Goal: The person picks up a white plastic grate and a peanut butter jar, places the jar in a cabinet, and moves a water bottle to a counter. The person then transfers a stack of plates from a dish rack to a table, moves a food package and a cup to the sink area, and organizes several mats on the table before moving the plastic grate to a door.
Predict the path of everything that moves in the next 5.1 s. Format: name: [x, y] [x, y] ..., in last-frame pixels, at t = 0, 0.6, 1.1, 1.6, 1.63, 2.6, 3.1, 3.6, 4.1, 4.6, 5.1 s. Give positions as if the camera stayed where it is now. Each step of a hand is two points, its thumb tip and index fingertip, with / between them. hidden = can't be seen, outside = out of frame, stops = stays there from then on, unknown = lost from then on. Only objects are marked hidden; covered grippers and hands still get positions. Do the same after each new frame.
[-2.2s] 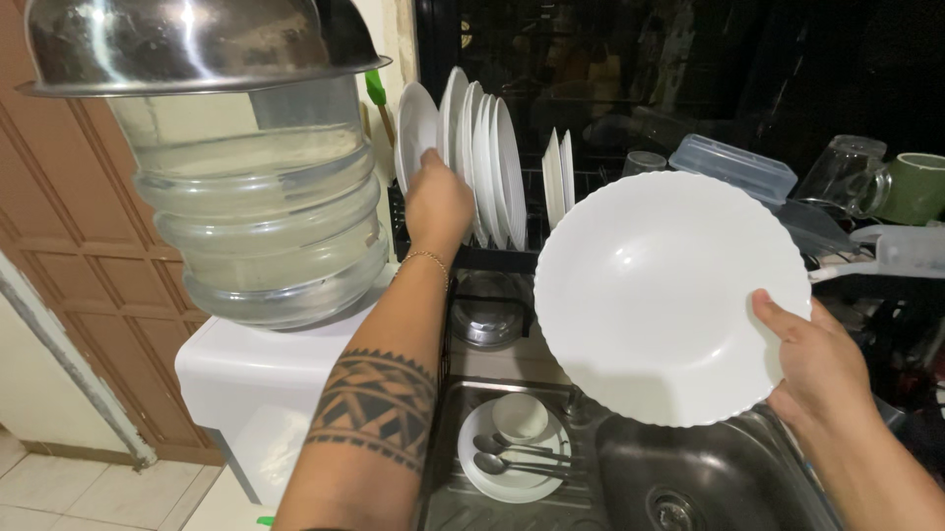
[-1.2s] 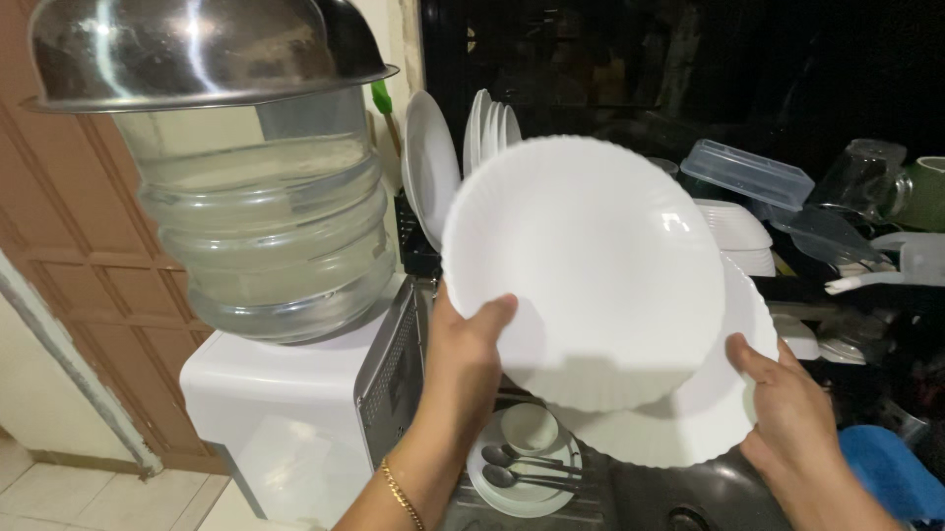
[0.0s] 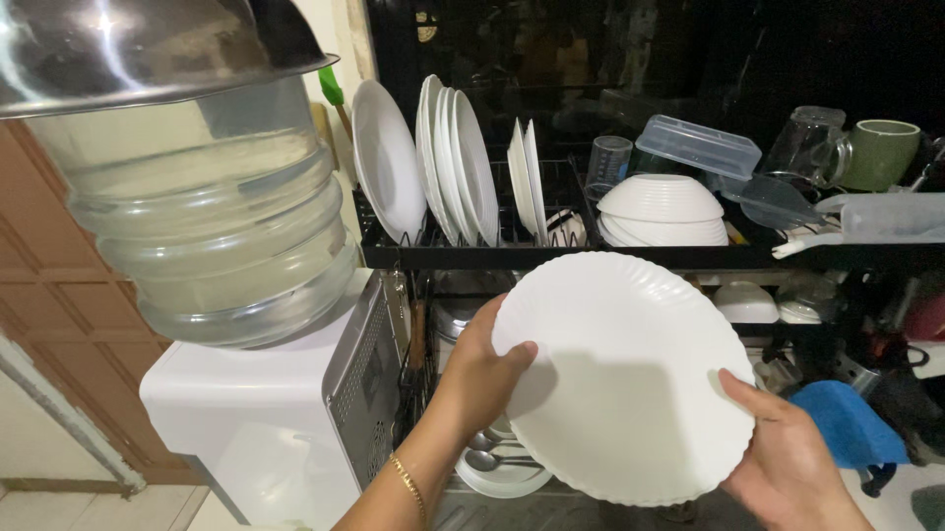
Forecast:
white scalloped plate: hidden hidden hidden hidden hidden hidden [647, 390] [493, 487] hidden hidden hidden
white scalloped plate: [623, 378] [644, 401] [641, 388] [645, 389] [646, 391] [642, 367] [636, 377] [469, 467] hidden hidden hidden
white scalloped plate: [388, 162] [388, 162] [388, 162] [383, 150] [382, 151] hidden outside outside hidden hidden hidden
left hand: [531, 345]/[521, 298] [445, 214]/[436, 203] [451, 163]/[437, 158] [454, 183]/[428, 158] [454, 184]/[430, 163] [453, 203]/[424, 144] [486, 375]/[486, 356] outside unknown
right hand: [725, 373]/[682, 370] [726, 415]/[723, 410] [722, 398]/[698, 380] [733, 411]/[728, 405] [730, 409]/[724, 402] [731, 383]/[715, 365] [712, 366]/[681, 360] [530, 420]/[498, 400] outside outside unknown

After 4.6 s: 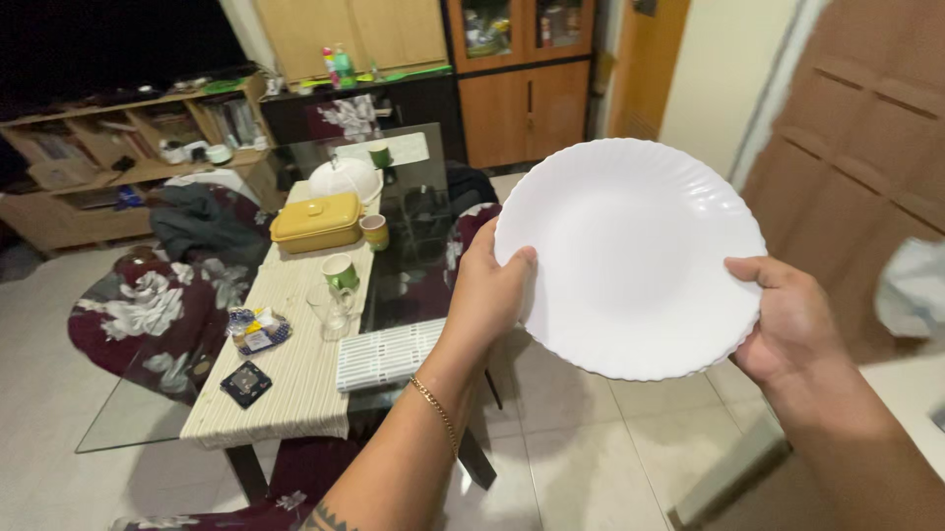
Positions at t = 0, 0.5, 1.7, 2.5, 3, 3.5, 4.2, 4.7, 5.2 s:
white scalloped plate: [631, 258] [498, 160] [402, 261] [396, 280] [399, 288] [396, 254] stops
blue and yellow bread bag: [258, 330] [258, 330] [258, 330] [258, 330] [258, 330] [242, 322] [234, 234] [442, 137] [671, 98]
left hand: [528, 252]/[515, 220] [438, 170]/[426, 156] [372, 275]/[362, 277] [368, 299]/[358, 300] [325, 256]/[324, 262] [221, 291]/[212, 283] [224, 225]/[210, 213] [420, 109]/[412, 86] [654, 63]/[648, 10]
right hand: [738, 257]/[701, 253] [550, 140]/[539, 138] [422, 237]/[418, 238] [410, 256]/[405, 256] [412, 256]/[414, 248] [358, 207]/[359, 207] [301, 207]/[298, 200] [440, 154]/[434, 103] [645, 118]/[680, 62]

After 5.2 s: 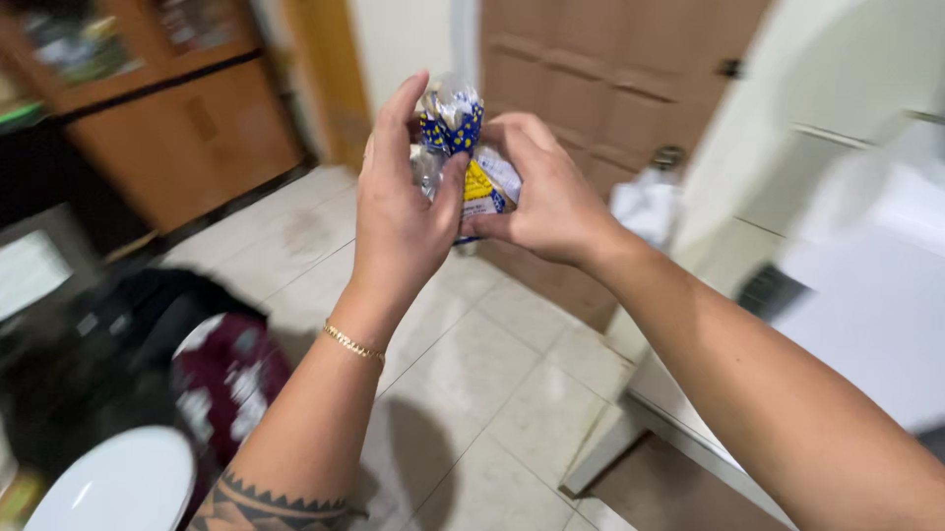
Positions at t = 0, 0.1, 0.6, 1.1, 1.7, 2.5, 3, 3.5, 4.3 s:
blue and yellow bread bag: [459, 165] [510, 151] [765, 283] outside [851, 420] hidden hidden hidden hidden
left hand: [459, 154]/[418, 76] [513, 164]/[477, 70] [741, 304]/[732, 206] outside [905, 446]/[890, 396] [462, 450]/[464, 433] [157, 481]/[167, 461] outside outside
right hand: [467, 224]/[474, 129] [514, 225]/[536, 135] [737, 334]/[810, 268] outside [841, 447]/[866, 420] [575, 392]/[581, 375] [289, 335]/[285, 317] [59, 437]/[27, 419] outside

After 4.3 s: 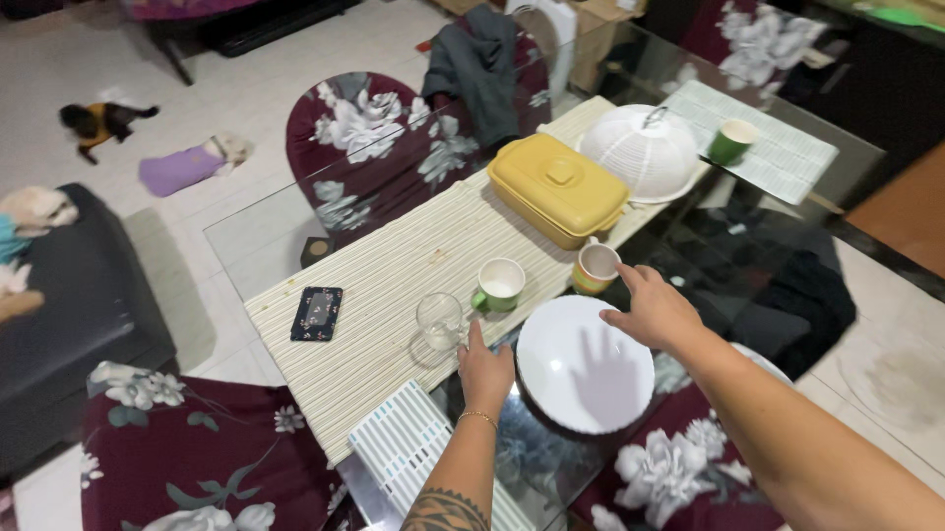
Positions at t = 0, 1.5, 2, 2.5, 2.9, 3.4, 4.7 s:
clear glass mug: [440, 326] [416, 326] [413, 319] [447, 272] [530, 219] [578, 189] [598, 188]
light green mug: [501, 286] [479, 304] [454, 297] [477, 256] [561, 211] [622, 187] [648, 183]
yellow-orange striped mug: [595, 267] [614, 281] [716, 230] [687, 196] [680, 199] [678, 196] [713, 177]
dark green mug: [731, 142] [731, 142] [731, 142] [731, 142] [732, 143] [727, 149] [749, 123]
left hand: [506, 348]/[471, 321] [496, 304]/[489, 303] [516, 289]/[503, 294] [585, 237]/[573, 253] [693, 182]/[679, 199] [739, 155]/[717, 167] [757, 162]/[732, 172]
right hand: [605, 319]/[620, 263] [633, 279]/[642, 230] [742, 224]/[752, 181] [731, 192]/[733, 151] [729, 188]/[727, 152] [716, 181]/[719, 150] [760, 171]/[755, 130]

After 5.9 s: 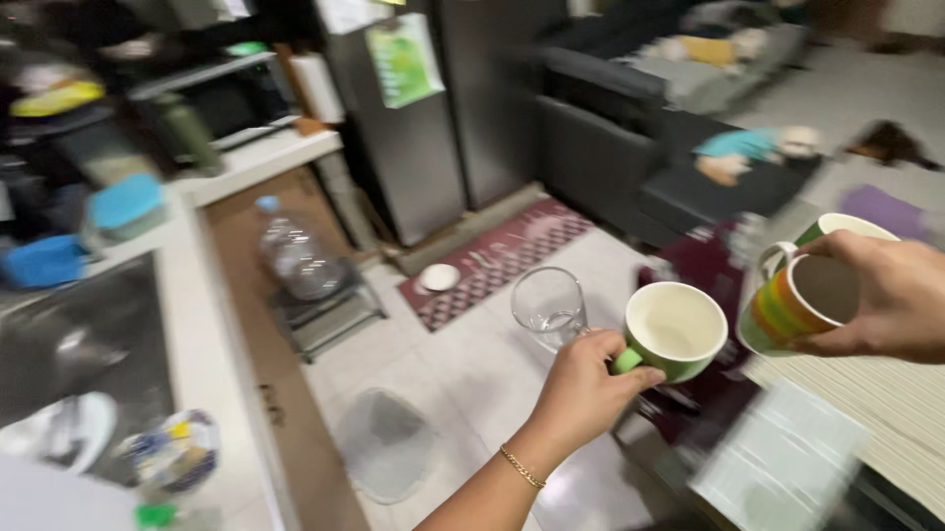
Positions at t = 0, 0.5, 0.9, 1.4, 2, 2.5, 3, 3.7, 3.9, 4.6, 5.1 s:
clear glass mug: [551, 308] [337, 251] [217, 279] [123, 320] [130, 369] [139, 380] [139, 374] [144, 386] stops
light green mug: [673, 332] [430, 235] [299, 244] [187, 273] [163, 321] [168, 332] [173, 330] [164, 318] [170, 326] stops
yellow-orange striped mug: [800, 302] [518, 175] [360, 172] [224, 202] [176, 265] [166, 288] [168, 288] [165, 284] [174, 291] stops
dark green mug: [845, 236] [504, 95] [313, 84] [167, 125] [119, 186] [119, 203] [122, 204] [120, 202] [120, 202] [120, 202] hidden
left hand: [662, 377]/[627, 373] [416, 238]/[393, 251] [276, 222]/[260, 236] [171, 242]/[163, 255] [155, 271]/[155, 284] [163, 283]/[163, 297] [167, 279]/[167, 295] [139, 264]/[153, 284] [144, 268]/[160, 286] [154, 284]/[155, 296] [106, 268]/[115, 277]
right hand: [805, 348]/[814, 257] [508, 187]/[499, 131] [333, 160]/[321, 119] [205, 188]/[186, 162] [168, 235]/[136, 224] [162, 253]/[130, 243] [163, 255]/[132, 247] [167, 252]/[114, 243] [175, 250]/[114, 240] [178, 249]/[115, 237] [136, 210]/[114, 204]

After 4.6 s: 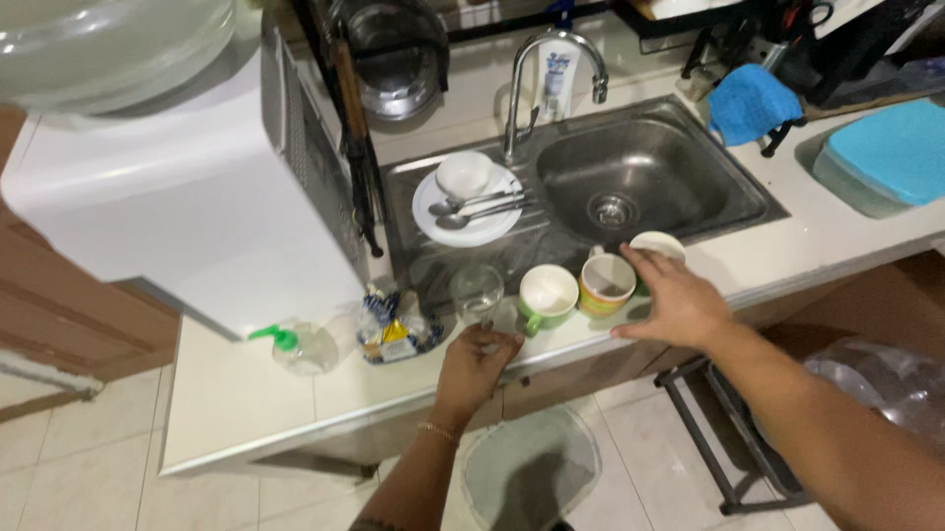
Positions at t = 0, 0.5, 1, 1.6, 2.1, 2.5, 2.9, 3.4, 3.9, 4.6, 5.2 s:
left hand: [517, 339]/[511, 337] [420, 338]/[429, 341] outside unknown
right hand: [619, 337]/[626, 242] [577, 334]/[586, 289] outside unknown

